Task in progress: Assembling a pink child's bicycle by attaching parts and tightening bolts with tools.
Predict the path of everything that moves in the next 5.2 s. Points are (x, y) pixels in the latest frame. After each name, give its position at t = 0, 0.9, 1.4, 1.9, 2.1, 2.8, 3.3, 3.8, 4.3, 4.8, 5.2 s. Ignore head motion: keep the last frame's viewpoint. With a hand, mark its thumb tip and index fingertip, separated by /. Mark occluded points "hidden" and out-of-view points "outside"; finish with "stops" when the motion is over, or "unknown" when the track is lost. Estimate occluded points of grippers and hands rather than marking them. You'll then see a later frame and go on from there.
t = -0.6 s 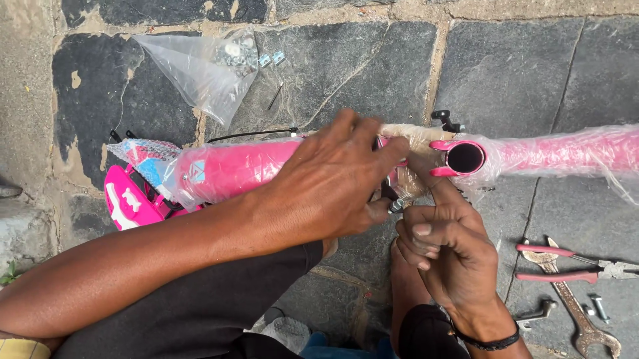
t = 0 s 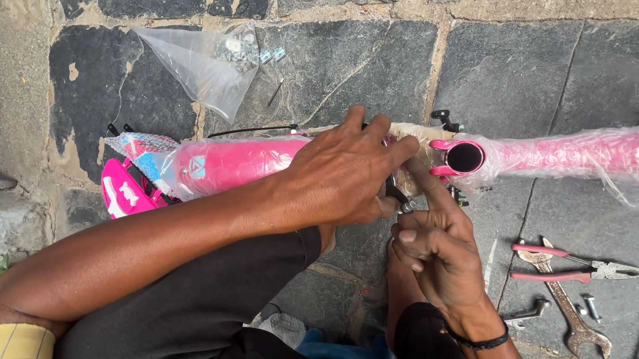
pink child's bicycle frame wrapped in plastic: (429, 157) (417, 169) (419, 167) (428, 169) (429, 170) (421, 169) (419, 165) (419, 158) (425, 152) (419, 154) (423, 158)
small silver nut: hidden (427, 245) (409, 232) (418, 194) (403, 181) hidden hidden hidden hidden hidden hidden
left hand: (383, 212)/(409, 143) (357, 228)/(396, 162) (361, 238)/(402, 173) (367, 235)/(407, 170) (365, 232)/(408, 170) (365, 229)/(401, 166) (383, 214)/(397, 138) (360, 201)/(394, 187) (367, 198)/(412, 136) (377, 202)/(394, 138) (393, 204)/(388, 150)
right hand: (409, 238)/(410, 163) (440, 253)/(434, 236) (419, 237)/(408, 224) (416, 203)/(413, 193) (406, 188)/(402, 184) (399, 235)/(392, 200) (522, 196)/(517, 188) (523, 192)/(519, 188) (490, 134)/(489, 128) (486, 135)/(491, 127) (489, 143)/(495, 133)

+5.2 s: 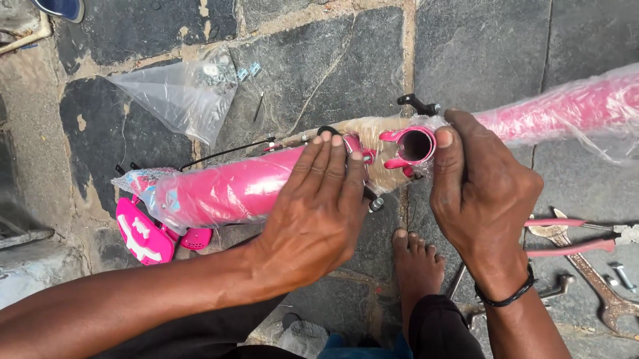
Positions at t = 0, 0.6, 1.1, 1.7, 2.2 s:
left hand: (364, 202)/(347, 148) (344, 194)/(341, 137) (366, 203)/(345, 137) stops
right hand: (442, 125)/(451, 111) (497, 237)/(485, 229) (399, 178)/(393, 167) (392, 178)/(400, 155) (396, 183)/(397, 169)

